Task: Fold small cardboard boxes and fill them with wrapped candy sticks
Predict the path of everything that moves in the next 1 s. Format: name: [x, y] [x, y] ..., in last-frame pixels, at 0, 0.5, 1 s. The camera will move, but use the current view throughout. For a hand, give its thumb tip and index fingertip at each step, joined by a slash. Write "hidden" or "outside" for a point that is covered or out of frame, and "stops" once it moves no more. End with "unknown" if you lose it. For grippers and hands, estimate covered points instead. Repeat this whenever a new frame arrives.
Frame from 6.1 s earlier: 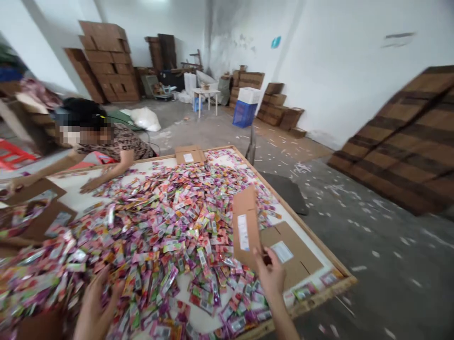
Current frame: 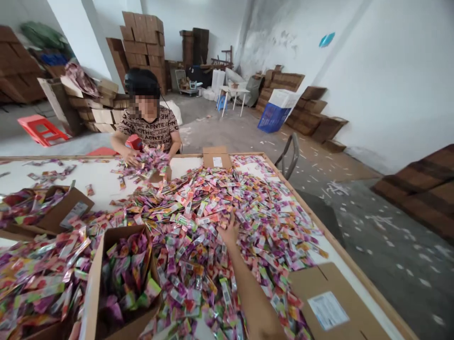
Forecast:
handful of wrapped candy sticks: [226, 219] [193, 237] hidden
right hand: [217, 228]/[232, 219] [176, 241]/[197, 226] unknown

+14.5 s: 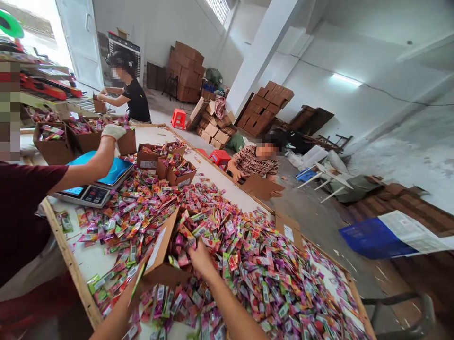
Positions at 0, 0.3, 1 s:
handful of wrapped candy sticks: [187, 236] [161, 248] hidden
right hand: [186, 246]/[190, 233] [165, 257]/[176, 233] [197, 299]/[192, 284]

